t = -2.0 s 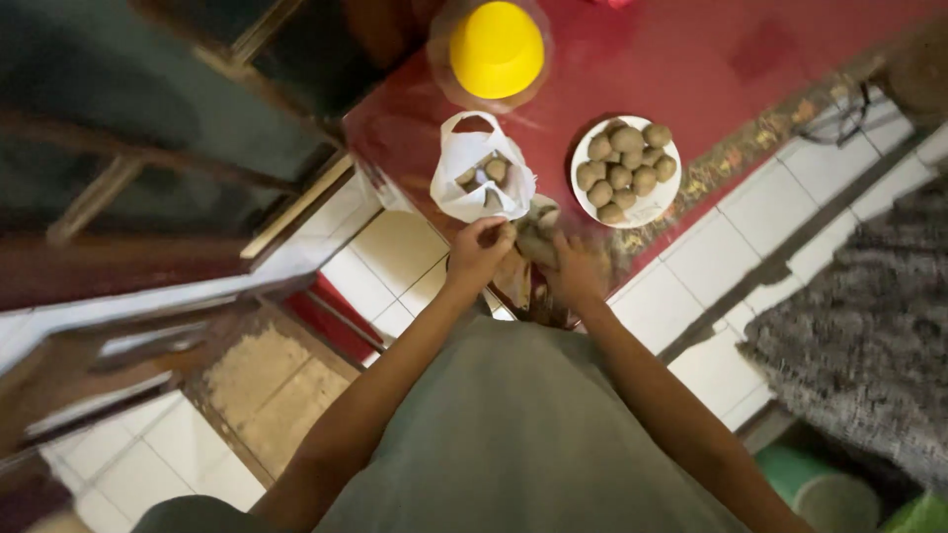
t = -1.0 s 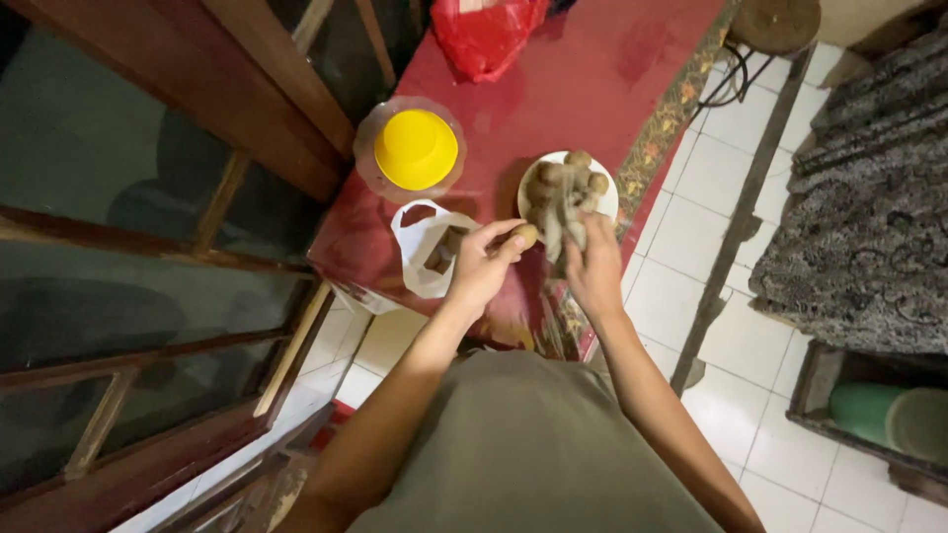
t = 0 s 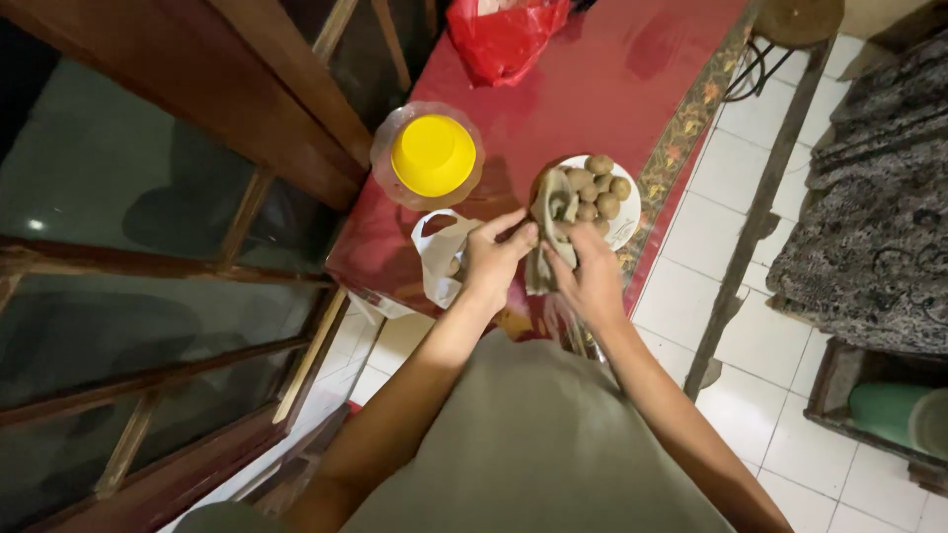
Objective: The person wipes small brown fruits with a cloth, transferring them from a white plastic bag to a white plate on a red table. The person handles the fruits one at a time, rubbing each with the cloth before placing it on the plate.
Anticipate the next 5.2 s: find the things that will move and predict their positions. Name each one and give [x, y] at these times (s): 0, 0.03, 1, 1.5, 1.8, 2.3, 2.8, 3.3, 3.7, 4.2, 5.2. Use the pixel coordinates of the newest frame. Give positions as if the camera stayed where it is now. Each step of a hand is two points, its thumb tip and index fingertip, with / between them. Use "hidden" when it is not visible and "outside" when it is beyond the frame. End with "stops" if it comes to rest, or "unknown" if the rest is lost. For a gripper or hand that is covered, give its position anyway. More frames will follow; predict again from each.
grey-green cloth: [550, 225] [550, 222] [550, 242] [539, 242] [520, 244] [583, 276] stops
white plastic bag: [443, 256] [443, 256] [443, 256] [443, 256] [443, 256] [443, 256] [464, 256] [463, 253] [467, 254] [444, 261] [545, 248]
small brown fruit: [529, 230] [531, 232] [530, 242] [516, 253] [515, 257] [522, 261] [479, 247] [498, 269] [498, 261] hidden hidden
left hand: [534, 227]/[528, 208] [535, 229]/[531, 209] [536, 254]/[529, 230] [520, 263]/[511, 251] [522, 267]/[511, 256] [515, 262]/[513, 252] [474, 285]/[477, 266] [474, 275]/[463, 243] [452, 235]/[450, 235] [459, 237]/[463, 241] [565, 258]/[561, 253]
right hand: [551, 248]/[556, 227] [556, 246]/[561, 224] [551, 253]/[560, 239] [548, 259]/[553, 252] [534, 268]/[535, 255] [514, 279]/[515, 247] [487, 254]/[468, 238] [498, 270]/[493, 260] [500, 264]/[490, 249] [522, 256]/[517, 248] [576, 215]/[587, 197]

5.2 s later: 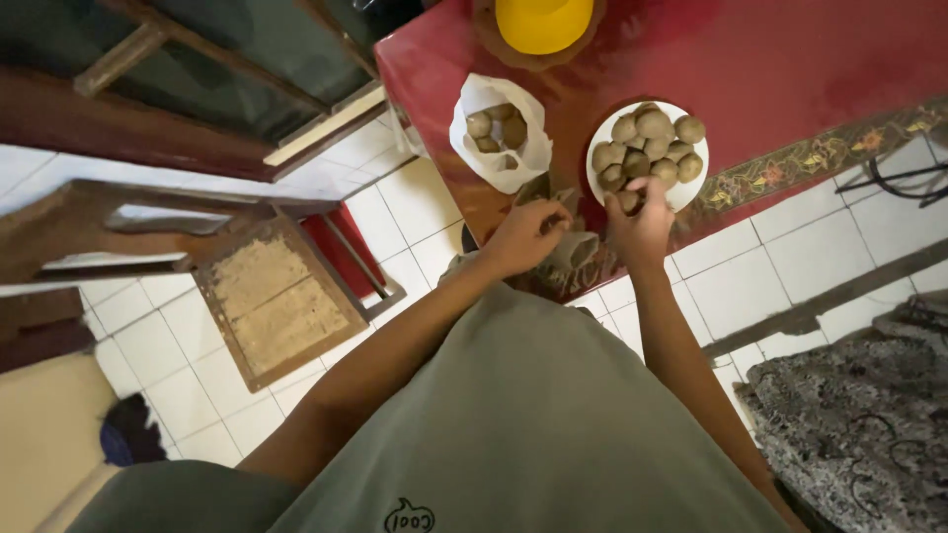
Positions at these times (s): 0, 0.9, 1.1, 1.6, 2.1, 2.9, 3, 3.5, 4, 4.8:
grey-green cloth: [566, 249] [553, 247] [555, 238] [566, 243] [554, 247] [563, 247] [572, 243] [544, 262] [549, 243] [579, 236]
small brown fruit: [630, 200] [526, 215] [541, 213] [543, 231] [549, 226] [561, 209] [560, 204] [559, 213] [563, 194] [569, 216]
left hand: [565, 226]/[565, 220] [534, 216]/[531, 202] [550, 220]/[551, 214] [539, 238]/[551, 225] [541, 225]/[554, 221] [557, 206]/[566, 197] [556, 210]/[572, 195] [551, 218]/[564, 204] [556, 204]/[572, 187] [560, 229]/[580, 206]
right hand: [608, 196]/[632, 186] [546, 240]/[555, 196] [527, 270]/[549, 224] [547, 260]/[579, 244] [572, 237]/[575, 233] [574, 239]/[591, 221] [592, 239]/[627, 219] [557, 230]/[578, 215] [545, 233]/[572, 214] [591, 237]/[613, 216]

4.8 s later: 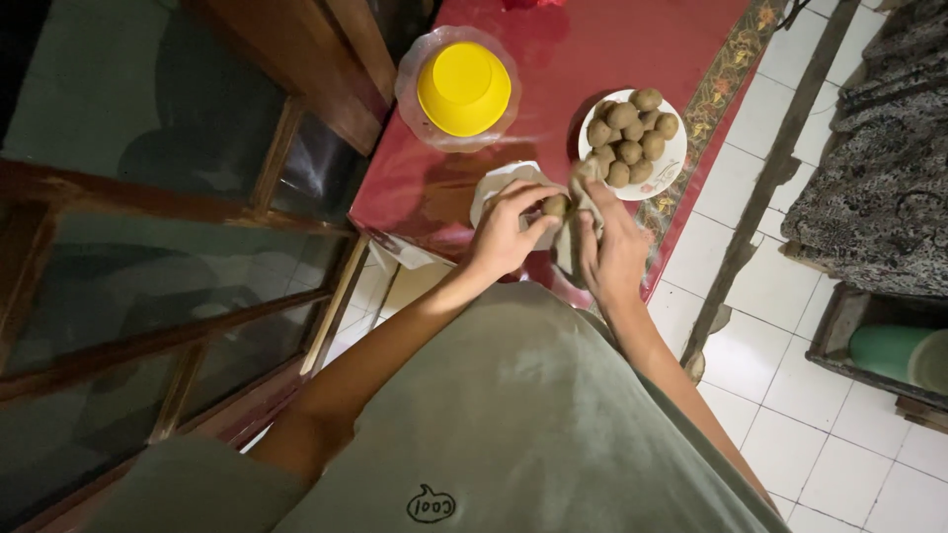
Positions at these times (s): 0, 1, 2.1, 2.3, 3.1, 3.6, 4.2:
grey-green cloth: [578, 215] [611, 204] stops
white plastic bag: [507, 194] [507, 194] [516, 212] [513, 216] [503, 211] [498, 216] [503, 200]
small brown fruit: [554, 206] [534, 218] [534, 241] [536, 242] [552, 224] [510, 208] hidden
left hand: [554, 221]/[558, 192] [532, 221]/[530, 205] [500, 224]/[497, 220] [492, 204]/[492, 200] [456, 170]/[468, 168] [489, 180]/[491, 171] [487, 177]/[484, 158]
right hand: [583, 210]/[589, 182] [600, 243]/[602, 206] [528, 254]/[538, 229] [534, 257]/[540, 231] [541, 234]/[559, 212] [501, 213]/[504, 218] [530, 263]/[520, 231]

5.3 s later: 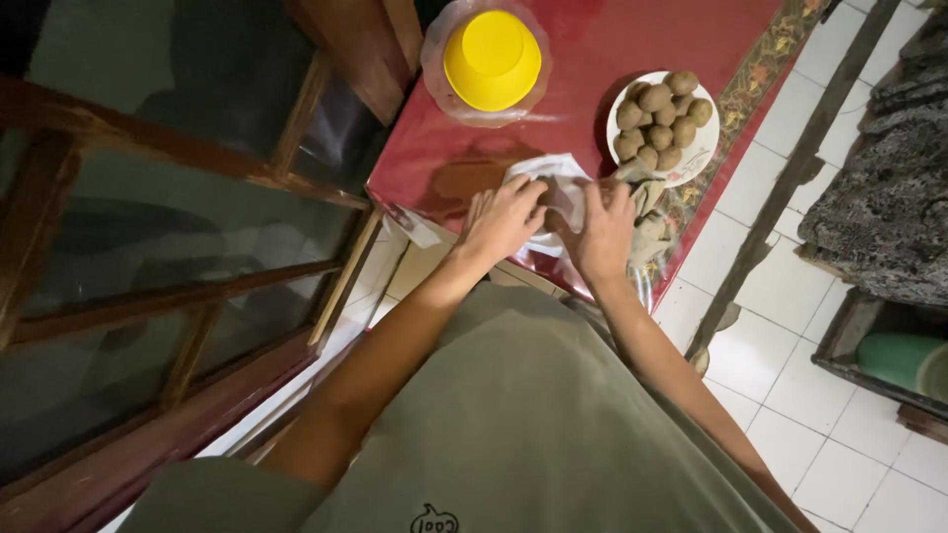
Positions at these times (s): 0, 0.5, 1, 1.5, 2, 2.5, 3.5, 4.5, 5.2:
grey-green cloth: [643, 219] [643, 219] [643, 219] [643, 219] [643, 219] [643, 219] [632, 182] [612, 231] [612, 231]
white plastic bag: [551, 200] [565, 226] [570, 234] [552, 220] [557, 210] [564, 206] [552, 178] [576, 224] [587, 208]
small brown fruit: hidden hidden hidden hidden hidden hidden hidden [643, 148] [610, 192]
left hand: [543, 209]/[542, 187] [558, 192]/[577, 159] [537, 209]/[544, 205] [503, 196]/[519, 194] [500, 195]/[521, 191] [530, 209]/[527, 180] [537, 230]/[540, 207] [583, 228]/[580, 203] [598, 197]/[595, 194]
right hand: [555, 218]/[579, 185] [590, 234]/[585, 225] [606, 209]/[590, 201] [603, 234]/[592, 229] [608, 198]/[592, 193] [601, 208]/[609, 189] [600, 220]/[619, 192] [628, 169]/[645, 135] [611, 205]/[626, 179]

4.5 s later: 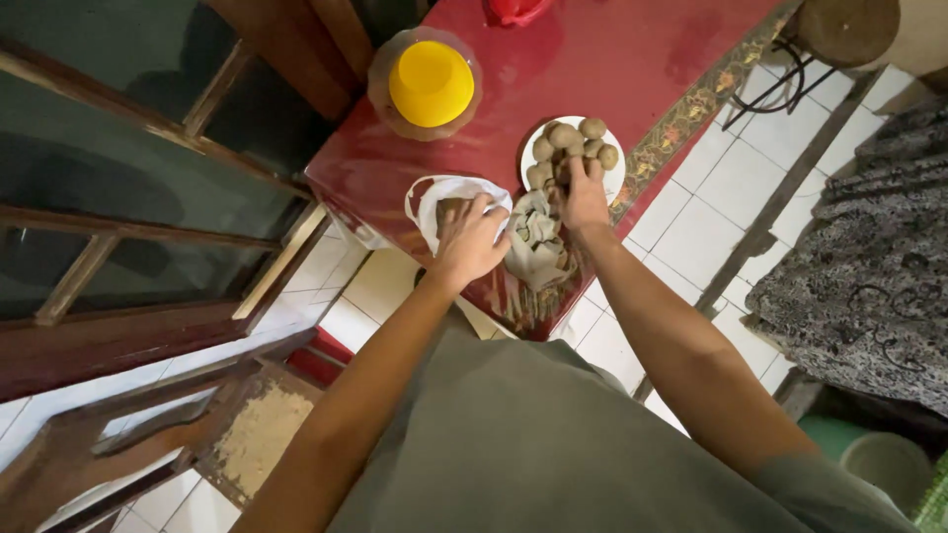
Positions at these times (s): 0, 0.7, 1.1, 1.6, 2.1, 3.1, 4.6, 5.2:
grey-green cloth: [535, 241] [535, 241] [553, 215] [591, 221] [597, 243] [570, 213] [579, 225] [635, 240]
white plastic bag: [458, 212] [462, 196] [462, 196] [462, 196] [462, 196] [462, 196] [462, 196] [551, 201]
small brown fruit: [566, 172] [528, 205] [527, 214] [540, 230] [557, 248] [559, 205] [546, 216] [544, 235]
left hand: [507, 239]/[504, 217] [521, 213]/[522, 211] [528, 228]/[531, 205] [540, 242]/[541, 216] [556, 263]/[567, 235] [560, 221]/[564, 201] [540, 212]/[550, 211] [521, 214]/[520, 214]
right hand: [554, 191]/[566, 160] [524, 215]/[535, 191] [534, 243]/[555, 212] [576, 264]/[587, 248] [585, 261]/[615, 232] [588, 207]/[595, 202] [546, 258]/[564, 230] [577, 261]/[602, 238]

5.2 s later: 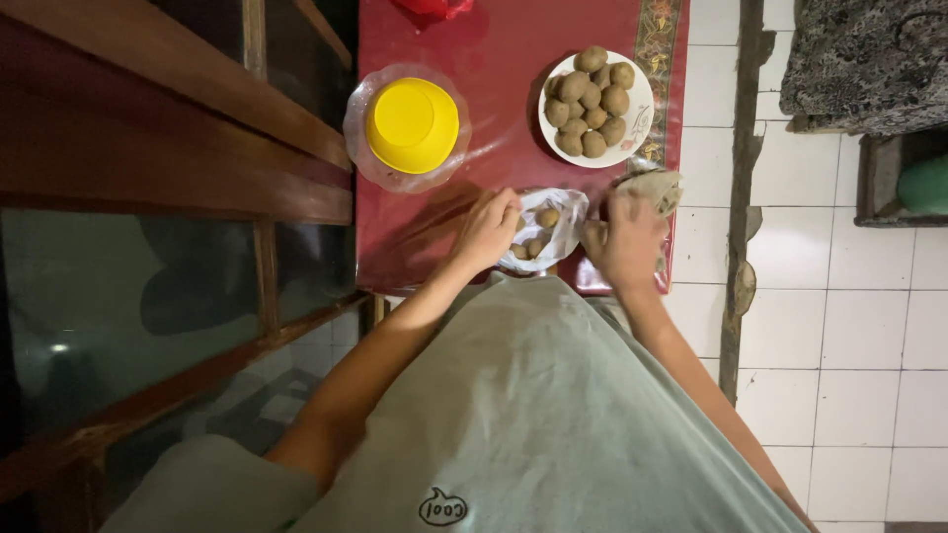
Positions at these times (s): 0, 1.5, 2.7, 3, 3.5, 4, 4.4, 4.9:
grey-green cloth: [646, 200] [619, 207] [619, 207] [600, 217] [509, 197] [584, 210] stops
white plastic bag: [541, 230] [531, 186] [453, 165] [444, 173] [444, 173] [444, 173] [444, 173] [433, 178]
left hand: [516, 207]/[515, 205] [503, 202]/[489, 177] [493, 187]/[498, 183] [488, 195]/[478, 176] [503, 212]/[497, 181] [492, 211]/[491, 179] [499, 216]/[499, 185] [477, 212]/[483, 191]
right hand: [592, 227]/[609, 196] [558, 184]/[572, 150] [510, 200]/[511, 167] [567, 244]/[593, 197] [532, 209]/[531, 173] [576, 223]/[597, 190] [511, 214]/[518, 184] [498, 203]/[498, 178]

